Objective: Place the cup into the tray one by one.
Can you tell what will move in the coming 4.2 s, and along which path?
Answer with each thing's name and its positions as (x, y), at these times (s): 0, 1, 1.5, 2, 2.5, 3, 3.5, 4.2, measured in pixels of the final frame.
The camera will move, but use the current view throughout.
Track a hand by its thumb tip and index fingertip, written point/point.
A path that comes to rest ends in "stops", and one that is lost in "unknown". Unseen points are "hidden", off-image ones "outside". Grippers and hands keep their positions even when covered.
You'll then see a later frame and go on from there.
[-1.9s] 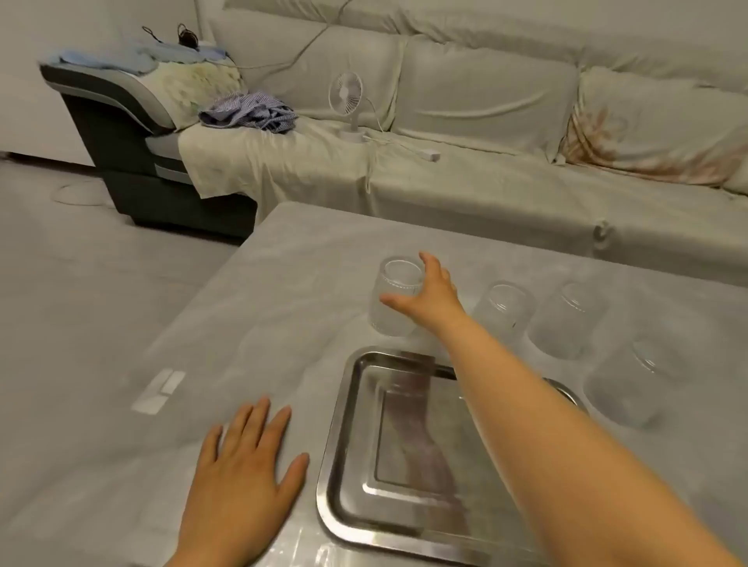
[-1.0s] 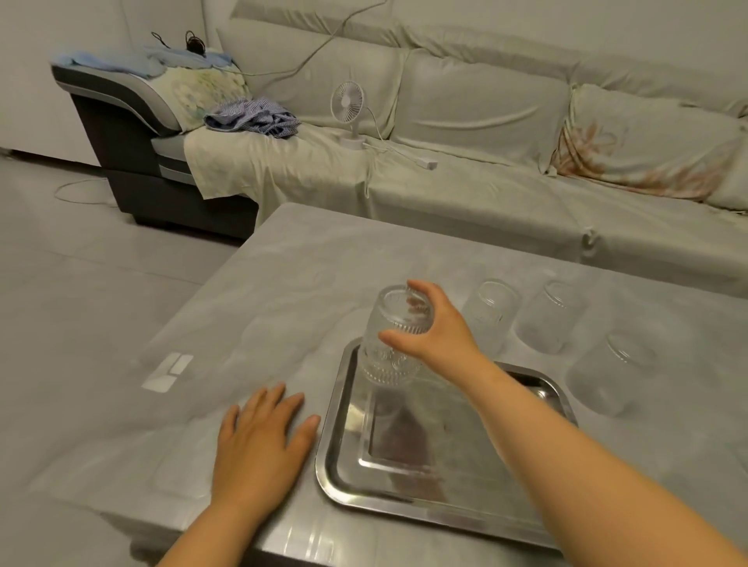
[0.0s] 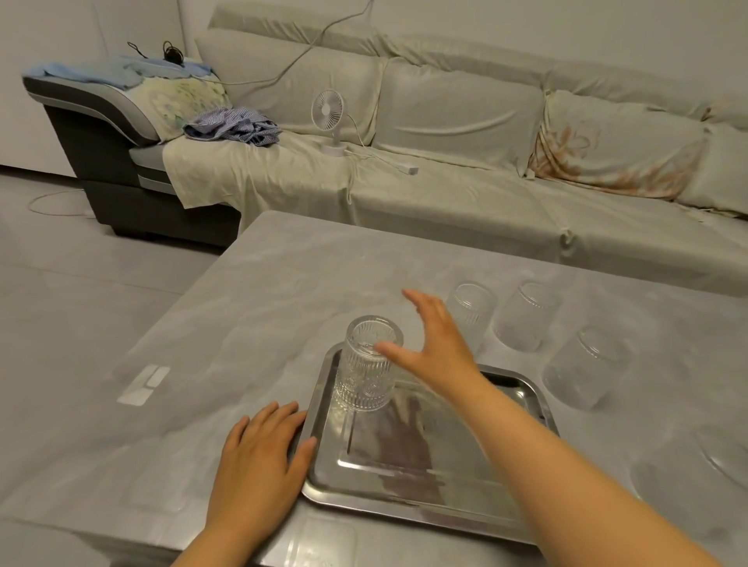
clear ribbed glass cup: (467, 313) (476, 293) (441, 371) (426, 374) stops
clear ribbed glass cup: (526, 316) (526, 316) (526, 316) (526, 316) (526, 316) (524, 316) (522, 316) (520, 362)
left hand: (310, 426)/(311, 395) (310, 431)/(310, 400) (308, 427)/(307, 394) (307, 428)/(308, 395) (312, 427)/(309, 397) (320, 431)/(312, 396) (328, 431)/(312, 395) (319, 429)/(312, 396)
right hand: (371, 342)/(399, 285) (458, 282)/(491, 257) (425, 370)/(440, 307) (407, 374)/(426, 312) (520, 301)/(552, 272) (508, 301)/(538, 275) (508, 301)/(537, 279) (504, 360)/(523, 293)

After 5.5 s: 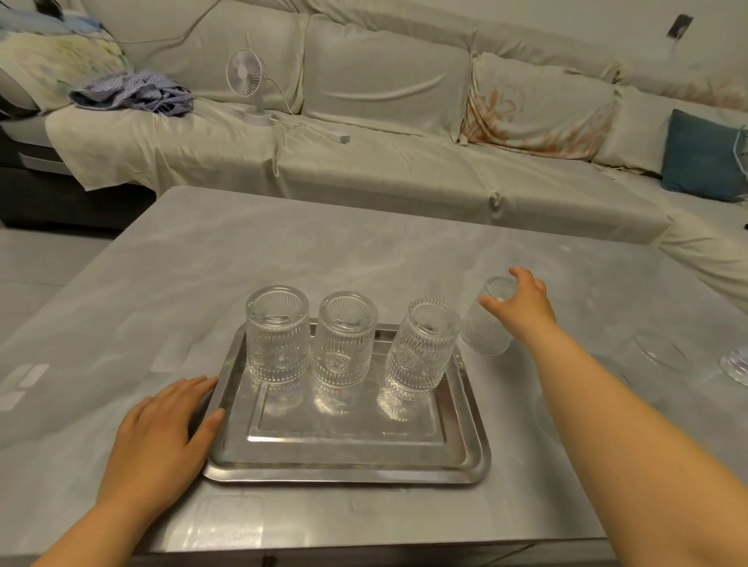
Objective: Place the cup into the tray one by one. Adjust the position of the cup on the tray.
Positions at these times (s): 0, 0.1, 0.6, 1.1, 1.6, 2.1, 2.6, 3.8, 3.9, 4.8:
clear ribbed glass cup: (492, 316) (492, 316) (498, 296) (482, 346) (433, 419) (429, 415) (446, 413) stops
clear ribbed glass cup: (587, 396) (587, 396) (587, 396) (587, 396) (587, 396) (587, 396) (587, 396) (409, 383) (361, 400) (344, 401)
left hand: (222, 402)/(215, 382) (223, 405)/(217, 381) (219, 407)/(216, 378) (234, 447)/(224, 394) (237, 452)/(222, 402) (241, 455)/(225, 406) (245, 455)/(220, 405) (241, 449)/(222, 399) stops
right hand: (479, 295)/(508, 267) (479, 296)/(508, 271) (486, 286)/(522, 250) (472, 324)/(508, 269) (414, 401)/(442, 333) (408, 396)/(434, 337) (566, 379)/(623, 346) (370, 395)/(444, 324) (322, 413)/(396, 344) (298, 397)/(375, 347)

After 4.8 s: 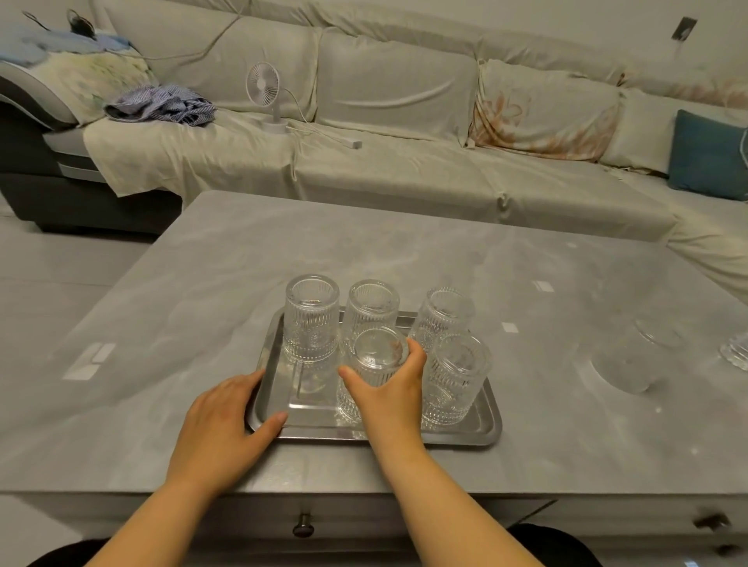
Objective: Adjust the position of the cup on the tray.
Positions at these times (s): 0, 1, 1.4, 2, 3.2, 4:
clear ribbed glass cup: (636, 354) (636, 354) (643, 350) (592, 271) (300, 373) (300, 373)
left hand: (286, 412)/(266, 371) (310, 412)/(296, 374) (324, 404)/(295, 379) (283, 416)/(268, 375) (246, 400)/(249, 369) (250, 407)/(252, 376)
right hand: (334, 367)/(398, 327) (618, 331)/(690, 320) (619, 329)/(668, 321) (560, 266)/(606, 209) (364, 355)/(364, 319) (499, 344)/(496, 329)

